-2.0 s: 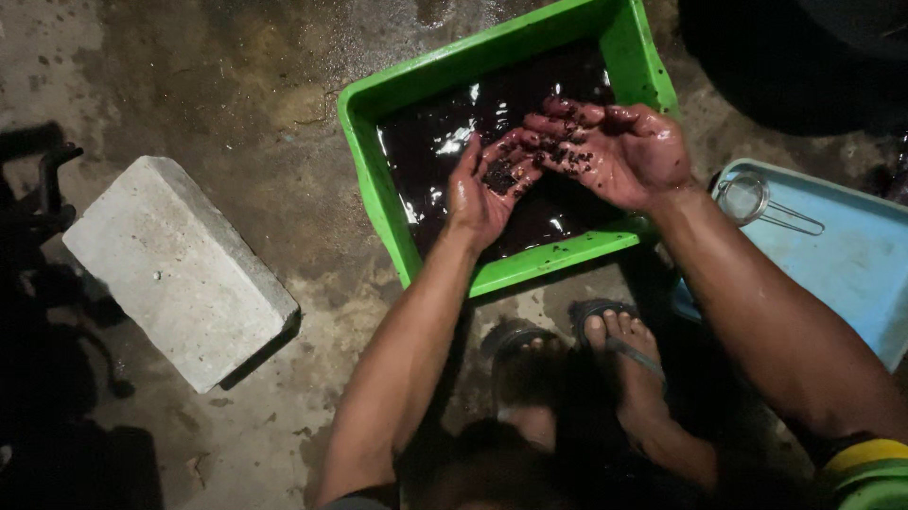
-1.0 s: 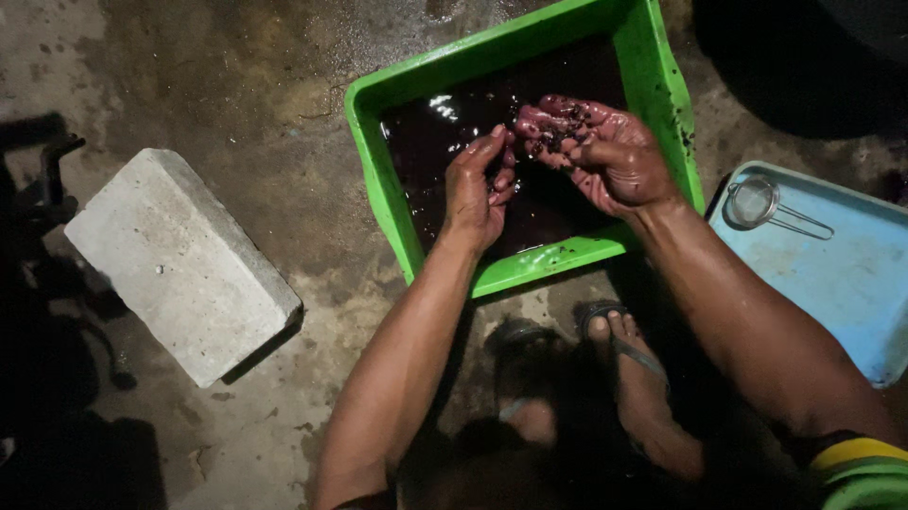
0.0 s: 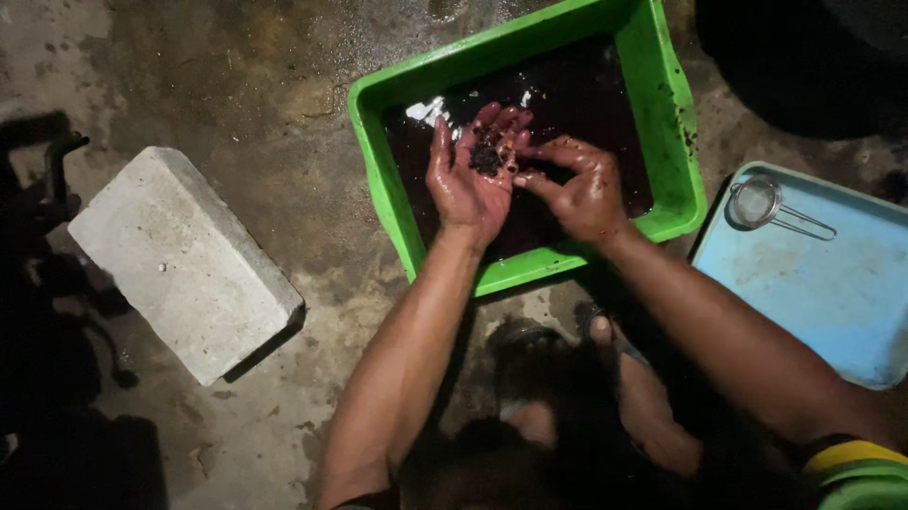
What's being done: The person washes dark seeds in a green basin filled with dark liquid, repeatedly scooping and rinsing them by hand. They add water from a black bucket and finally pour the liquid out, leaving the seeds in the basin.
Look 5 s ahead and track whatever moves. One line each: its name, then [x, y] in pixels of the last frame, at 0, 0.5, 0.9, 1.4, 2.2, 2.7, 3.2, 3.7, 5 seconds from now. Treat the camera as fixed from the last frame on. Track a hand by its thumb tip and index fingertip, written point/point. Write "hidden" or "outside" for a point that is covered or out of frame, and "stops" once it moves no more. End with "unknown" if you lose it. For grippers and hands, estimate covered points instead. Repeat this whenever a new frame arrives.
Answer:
handful of dark seeds: [487, 157] [499, 155] [505, 160] [508, 155] [513, 157] [516, 162] [513, 161] [514, 162] [522, 169]
left hand: [435, 119]/[494, 106] [432, 119]/[511, 95] [444, 121]/[525, 105] [441, 120]/[526, 101] [452, 120]/[537, 104] [448, 122]/[534, 107] [446, 122]/[530, 107] [452, 125]/[535, 111] [464, 125]/[551, 129]
right hand: [517, 179]/[524, 155] [531, 163]/[525, 139] [533, 162]/[528, 143] [537, 168]/[531, 137] [529, 169]/[531, 141] [553, 157]/[545, 140] [553, 156]/[549, 136] [546, 168]/[533, 139] [529, 171]/[524, 141]

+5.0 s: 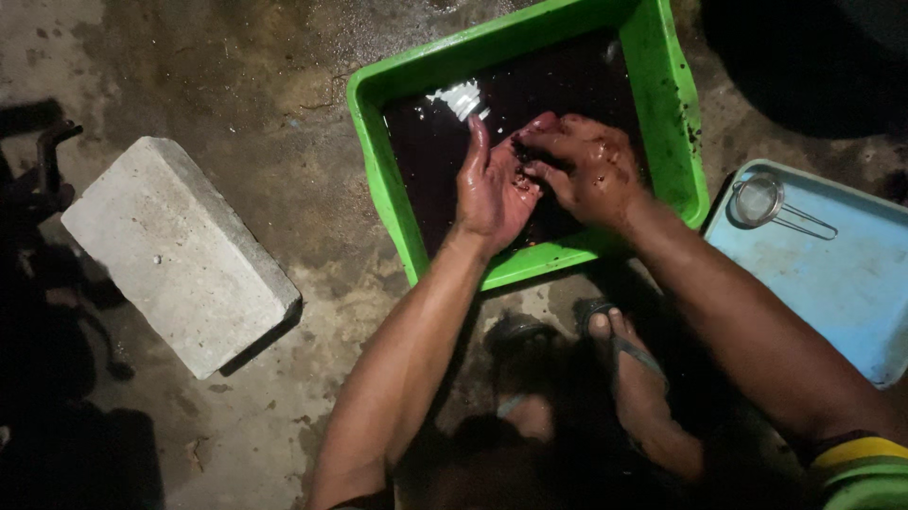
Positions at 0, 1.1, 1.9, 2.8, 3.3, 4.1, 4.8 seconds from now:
handful of dark seeds: [524, 164] [526, 170] [532, 154] [525, 148] [535, 146] stops
left hand: [465, 119]/[553, 123] [468, 120]/[549, 123] [460, 116]/[550, 113] [464, 108]/[547, 101] [471, 113]/[554, 108] [471, 115]/[559, 110] [468, 116]/[550, 109]
right hand: [530, 166]/[526, 136] [544, 171]/[526, 142] [569, 146]/[575, 127] [540, 175]/[534, 147] [535, 172]/[526, 150] [565, 136]/[569, 125] [569, 136]/[565, 123]

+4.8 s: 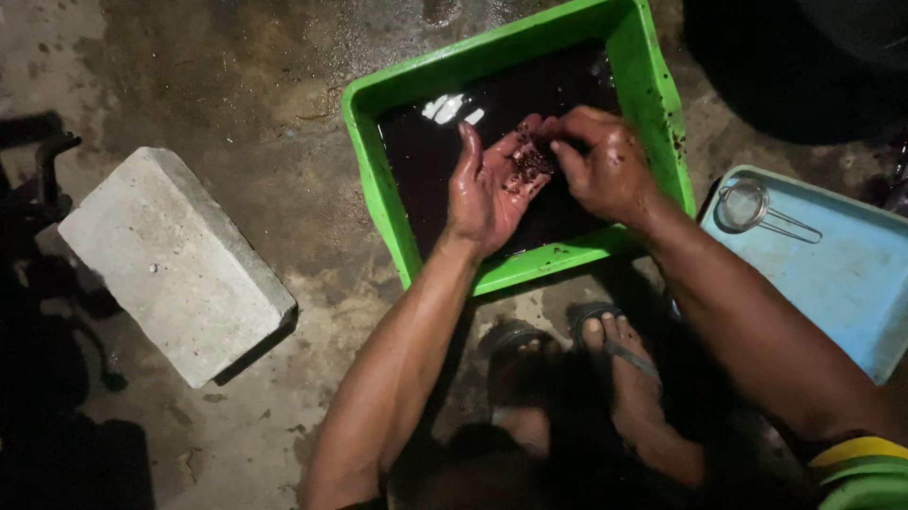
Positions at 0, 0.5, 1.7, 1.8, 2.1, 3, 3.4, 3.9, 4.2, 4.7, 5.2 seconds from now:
handful of dark seeds: [528, 162] [524, 164] [513, 168] [509, 169] [510, 169] hidden hidden hidden hidden hidden hidden
left hand: [458, 127]/[538, 120] [461, 128]/[534, 126] [478, 133]/[527, 128] [477, 131]/[528, 126] [486, 135]/[520, 133] [494, 183]/[480, 143] [488, 167]/[458, 125] [461, 177]/[447, 131] [437, 178]/[434, 161] [426, 139]/[423, 146] [441, 159]/[435, 157]
right hand: [556, 146]/[552, 133] [550, 151]/[551, 138] [545, 161]/[542, 145] [539, 166]/[542, 149] [540, 166]/[541, 143] [560, 149]/[578, 132] [551, 189]/[561, 153] [521, 149]/[542, 85] [489, 194]/[477, 123] [463, 229]/[446, 200] [478, 249]/[478, 234]

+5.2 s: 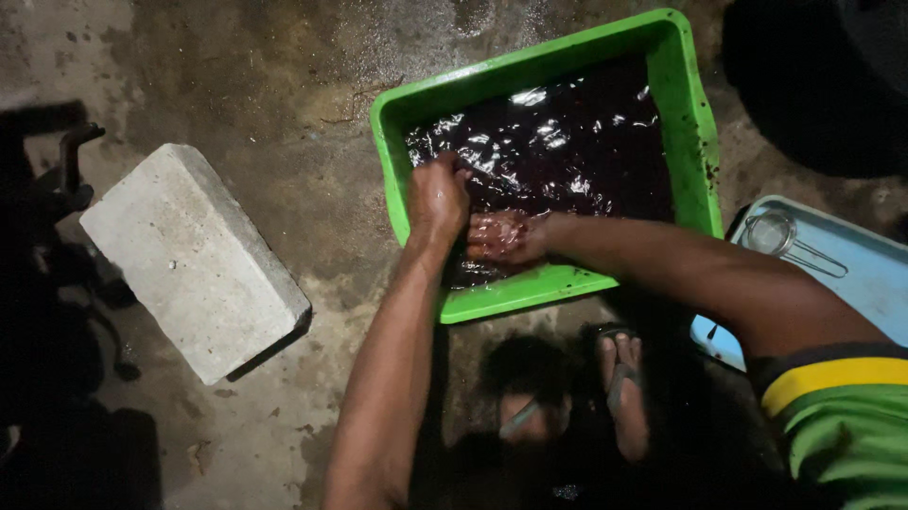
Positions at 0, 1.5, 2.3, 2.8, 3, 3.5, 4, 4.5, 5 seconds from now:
handful of dark seeds: hidden [574, 165] [568, 178] [571, 187] [571, 188] [562, 193] [572, 175] [570, 190] [578, 182]
left hand: [467, 171]/[460, 168] [545, 174]/[535, 153] [534, 163]/[537, 157] [566, 189]/[552, 177] [577, 212]/[570, 166] [555, 188]/[548, 177] [569, 199]/[560, 140] [554, 176]/[561, 163] [571, 199]/[575, 161]
right hand: [494, 259]/[495, 243] [679, 129]/[562, 114] [670, 135]/[551, 126] [664, 134]/[540, 135] [663, 134]/[538, 135] [639, 136]/[527, 145] [666, 127]/[549, 129] [642, 139]/[540, 148] [675, 132]/[554, 129]

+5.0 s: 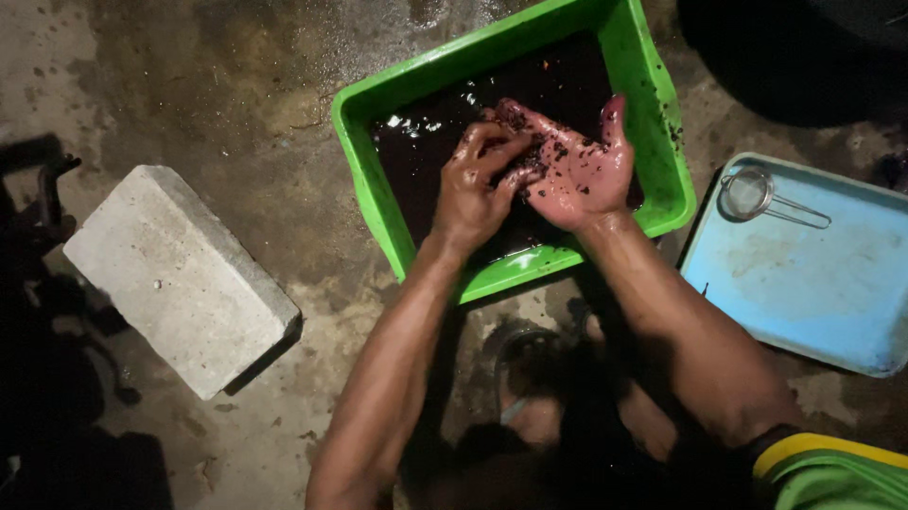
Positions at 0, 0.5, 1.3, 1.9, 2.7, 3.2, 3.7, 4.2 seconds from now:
handful of dark seeds: [536, 156] [529, 146] [542, 127] [549, 124] [535, 133] [515, 144] hidden hidden
left hand: [531, 174]/[529, 134] [490, 159]/[504, 138] [523, 162]/[511, 164] [526, 168]/[524, 145] [506, 155]/[505, 155] [483, 141]/[480, 134] [475, 155]/[468, 122] [484, 148]/[484, 147]
right hand: [625, 94]/[505, 106] [618, 96]/[508, 106] [649, 89]/[533, 72] [651, 90]/[537, 66] [637, 95]/[525, 77] [531, 129]/[513, 102] [525, 115]/[531, 128] [522, 134]/[529, 148]

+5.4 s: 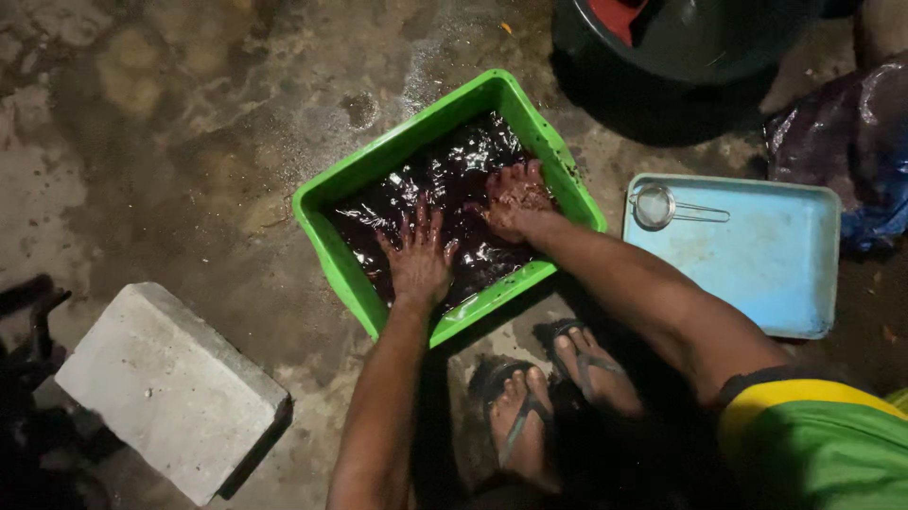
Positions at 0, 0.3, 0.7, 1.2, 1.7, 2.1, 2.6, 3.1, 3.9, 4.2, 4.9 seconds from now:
red plastic dipper: [614, 13] [614, 13] [614, 13] [614, 13] [614, 13] outside outside [736, 31] [721, 257] stops
black bucket: [698, 25] [698, 25] [698, 25] [698, 25] [698, 25] [698, 25] [698, 25] [698, 25] outside outside outside
left hand: [456, 242]/[437, 205] [442, 249]/[427, 208] [444, 252]/[433, 212] [435, 241]/[446, 188] [444, 255]/[441, 188] [470, 185]/[443, 157] [495, 65]/[489, 76] outside/[563, 1] outside outside outside
right hand: [480, 209]/[498, 190] [465, 206]/[483, 231] [462, 215]/[475, 224] [487, 218]/[456, 207] [487, 177]/[472, 142] outside outside [774, 96]/[768, 110] [814, 16]/[800, 37] outside outside

